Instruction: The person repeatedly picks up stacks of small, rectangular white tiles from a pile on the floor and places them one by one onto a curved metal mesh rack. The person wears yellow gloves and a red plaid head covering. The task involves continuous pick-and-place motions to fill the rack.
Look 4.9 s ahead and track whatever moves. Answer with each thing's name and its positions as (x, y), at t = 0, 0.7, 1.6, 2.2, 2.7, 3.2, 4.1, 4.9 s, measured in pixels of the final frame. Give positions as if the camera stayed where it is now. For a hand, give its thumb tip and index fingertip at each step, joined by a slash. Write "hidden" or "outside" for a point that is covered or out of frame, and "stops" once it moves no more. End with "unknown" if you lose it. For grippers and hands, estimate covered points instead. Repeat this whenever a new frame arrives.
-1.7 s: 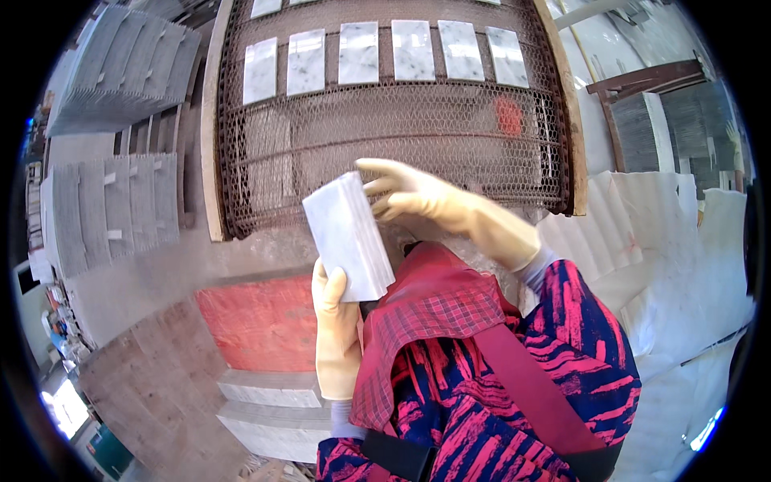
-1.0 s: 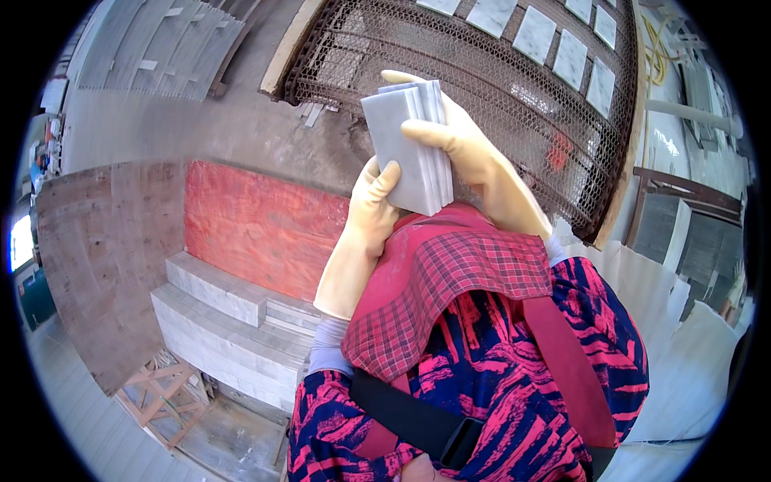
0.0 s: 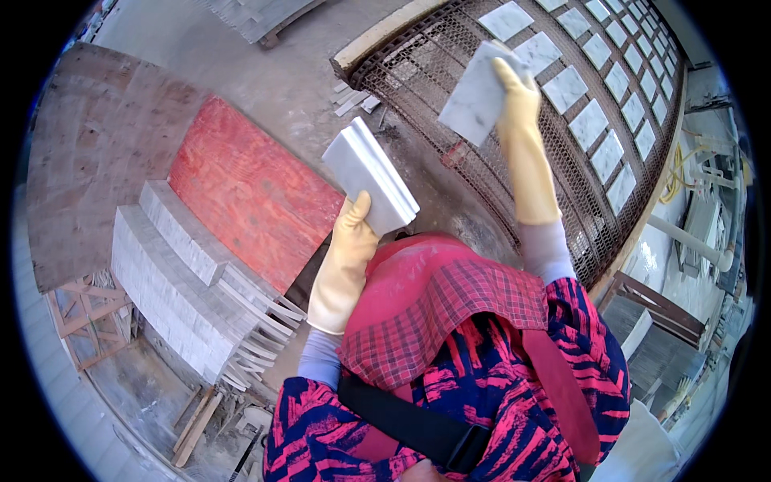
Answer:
stack of white marble tiles: (370, 177) (355, 176) (341, 176) (376, 148) (372, 176) (383, 187) (370, 190) hidden
white marble tile: (479, 93) (447, 75) (457, 66) stops
white marble tile: hidden hidden hidden hidden hidden hidden (500, 106) (518, 108)
left hand: (363, 194)/(379, 171) (354, 196)/(356, 163) (349, 206)/(340, 166) (384, 208)/(354, 156) (379, 182)/(378, 142) (400, 189)/(381, 158) (365, 187)/(377, 155) (302, 167)/(329, 157)
right hand: (496, 62)/(499, 55) (463, 77)/(482, 61) (420, 107)/(427, 83) (411, 189)/(386, 181) (401, 186)/(392, 189) (396, 225)/(397, 162) (497, 123)/(497, 123) (539, 122)/(534, 125)

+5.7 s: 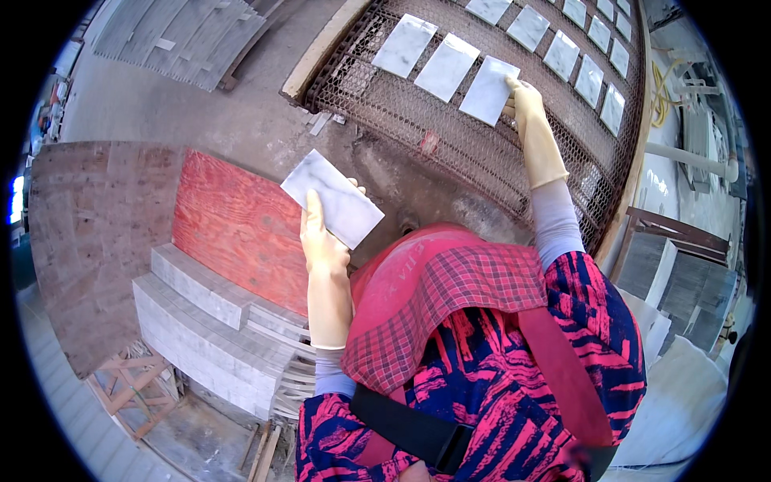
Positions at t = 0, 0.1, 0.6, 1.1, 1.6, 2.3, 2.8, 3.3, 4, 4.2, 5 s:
white marble tile: (489, 90) (489, 91) (555, 35) stops
white marble tile: (333, 199) (335, 199) (404, 166) (526, 118) (540, 110) hidden hidden hidden hidden hidden hidden
stack of white marble tiles: hidden hidden hidden hidden hidden hidden hidden (247, 293) (250, 303) (249, 300) (329, 281)
left hand: (308, 191)/(330, 180) (311, 191)/(336, 179) (370, 159)/(388, 146) (360, 176)/(374, 162) (349, 193)/(361, 180) (306, 320)/(310, 301) (323, 404)/(332, 397) (242, 339)/(224, 343) (241, 342)/(226, 345) (242, 341)/(225, 345) (253, 318)/(245, 325)
right hand: (505, 76)/(502, 80) (507, 82)/(507, 86) (415, 164)/(409, 159) (532, 117)/(528, 119) (520, 131)/(536, 109) (535, 81)/(549, 73) (286, 278)/(284, 268) (251, 288)/(240, 268) (267, 309)/(253, 289) (267, 306)/(252, 287) (326, 290)/(341, 271)

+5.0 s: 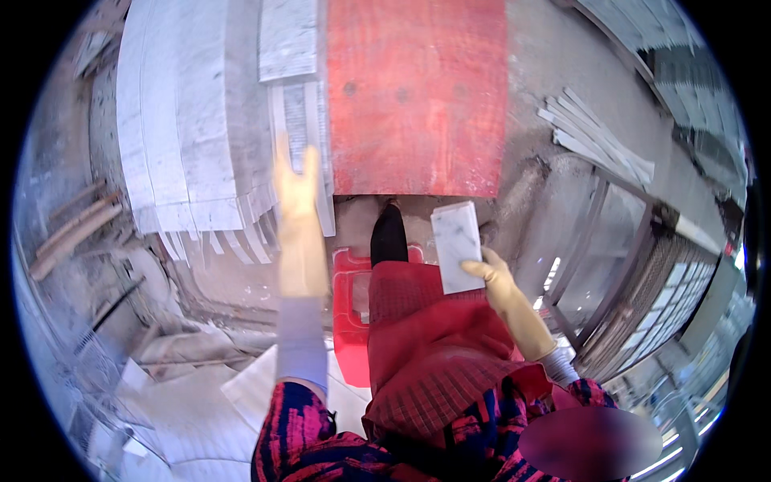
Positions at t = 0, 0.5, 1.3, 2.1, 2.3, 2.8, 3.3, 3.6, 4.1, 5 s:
stack of white marble tiles: (458, 247) (604, 335) (634, 357) (640, 353) (635, 356) (630, 353) (637, 357) (635, 335) (628, 337) (623, 331)
white marble tile: hidden hidden (644, 390) (648, 386) (637, 386) (625, 360) (640, 387) stops
white marble tile: hidden hidden hidden (648, 380) (644, 383) (640, 383) (626, 374) (617, 375) (617, 380) (611, 376)
left hand: (310, 147)/(282, 135) (626, 304)/(632, 284) (664, 346)/(657, 332) (671, 330)/(661, 328) (666, 332)/(657, 331) (664, 331)/(651, 326) (665, 346)/(654, 329) (664, 317)/(655, 312) (657, 321)/(650, 312) (652, 313)/(646, 308)
right hand: (464, 263)/(465, 247) (613, 356)/(590, 327) (627, 368)/(623, 361) (637, 379)/(631, 373) (630, 383)/(624, 379) (619, 359)/(613, 358) (617, 368)/(611, 357) (614, 380)/(608, 376) (618, 367)/(616, 371) (614, 360)/(612, 371)

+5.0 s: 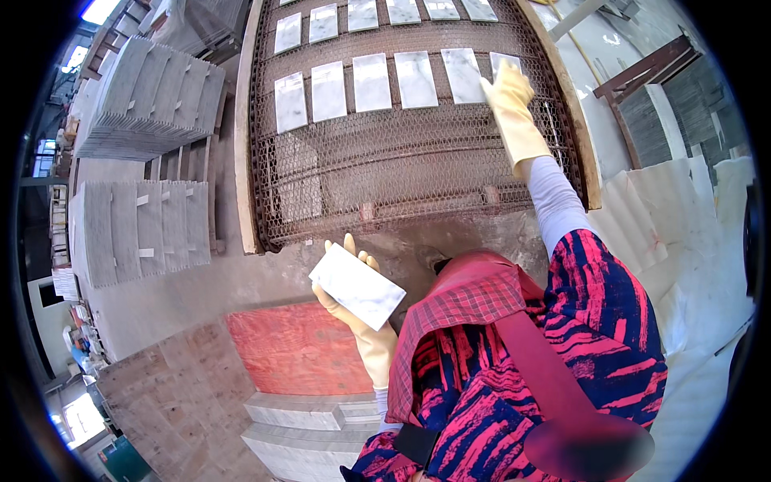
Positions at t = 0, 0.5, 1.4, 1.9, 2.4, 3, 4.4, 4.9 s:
stack of white marble tiles: (358, 286) (363, 285) (354, 277) (355, 310) (355, 314) (351, 303) hidden hidden
white marble tile: (507, 74) (501, 71) (492, 76) (484, 80) stops
white marble tile: hidden hidden hidden (332, 209) (310, 182) stops
white marble tile: hidden hidden hidden hidden hidden (357, 208) (349, 168) (349, 168)
white marble tile: hidden hidden hidden hidden hidden hidden (364, 254) (400, 149)
left hand: (312, 282)/(328, 245) (316, 279)/(334, 243) (323, 274)/(312, 260) (325, 318)/(312, 290) (323, 324)/(313, 300) (320, 308)/(304, 280) (321, 294)/(308, 271) (324, 315)/(312, 297)
right hand: (482, 80)/(502, 66) (488, 82)/(504, 65) (368, 284)/(347, 236) (332, 201)/(331, 197) (334, 182)/(334, 165) (370, 193)/(372, 192) (374, 231)/(384, 230) (409, 139)/(418, 144)

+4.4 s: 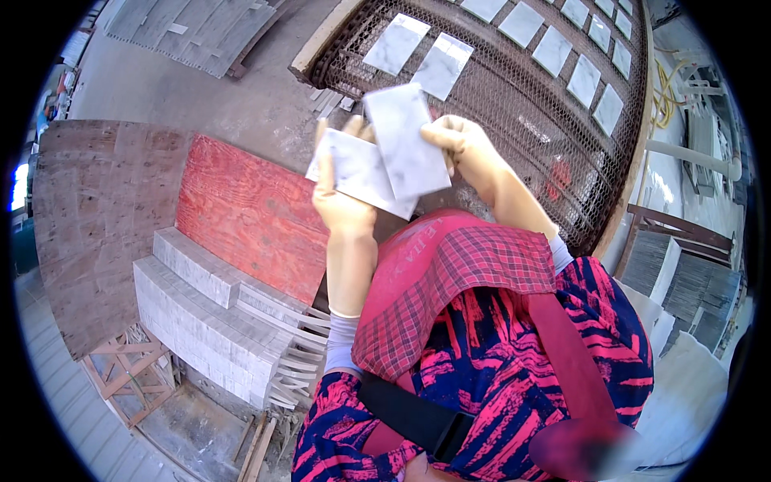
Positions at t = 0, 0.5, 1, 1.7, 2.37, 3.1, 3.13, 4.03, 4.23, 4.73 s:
white marble tile: (407, 141) (487, 92) (486, 77) stops
white marble tile: (360, 172) (347, 191) (413, 167) (532, 115) (523, 89) stops
left hand: (321, 152)/(321, 123) (302, 178)/(300, 153) (368, 137)/(373, 103) (350, 158)/(364, 144) (334, 211)/(343, 198) (235, 327)/(233, 335) (230, 329)/(227, 337) (218, 327)/(200, 328) stops
right hand: (422, 132)/(429, 139) (496, 92)/(498, 102) (402, 166)/(394, 168) (534, 124)/(528, 129) (417, 138)/(410, 127) (255, 262)/(256, 250) (248, 266)/(249, 253) (221, 282)/(217, 258) (225, 280)/(221, 256) (234, 290)/(212, 274)

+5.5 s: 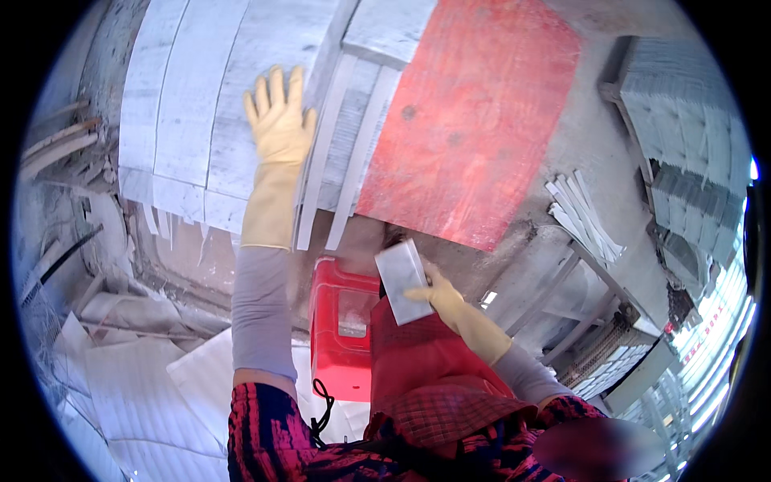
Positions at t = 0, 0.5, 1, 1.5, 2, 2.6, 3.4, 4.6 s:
stack of white marble tiles: (405, 281) (501, 303) (534, 353) (573, 386) (565, 386) (587, 398) (576, 398) (586, 352)
white marble tile: hidden hidden hidden hidden (582, 428) (564, 421) (569, 441) (569, 441)
white marble tile: hidden hidden hidden hidden hidden hidden (577, 411) (539, 411)
left hand: (311, 109)/(299, 70) (491, 306)/(481, 271) (543, 386)/(544, 352) (585, 417)/(575, 385) (582, 402)/(568, 388) (601, 415)/(595, 402) (592, 405)/(579, 395) (600, 368)/(593, 360)
right hand: (407, 292)/(413, 268) (498, 336)/(512, 293) (531, 397)/(555, 347) (582, 412)/(574, 394) (574, 420)/(568, 410) (559, 414)/(555, 412) (587, 419)/(600, 397) (544, 419)/(543, 422)

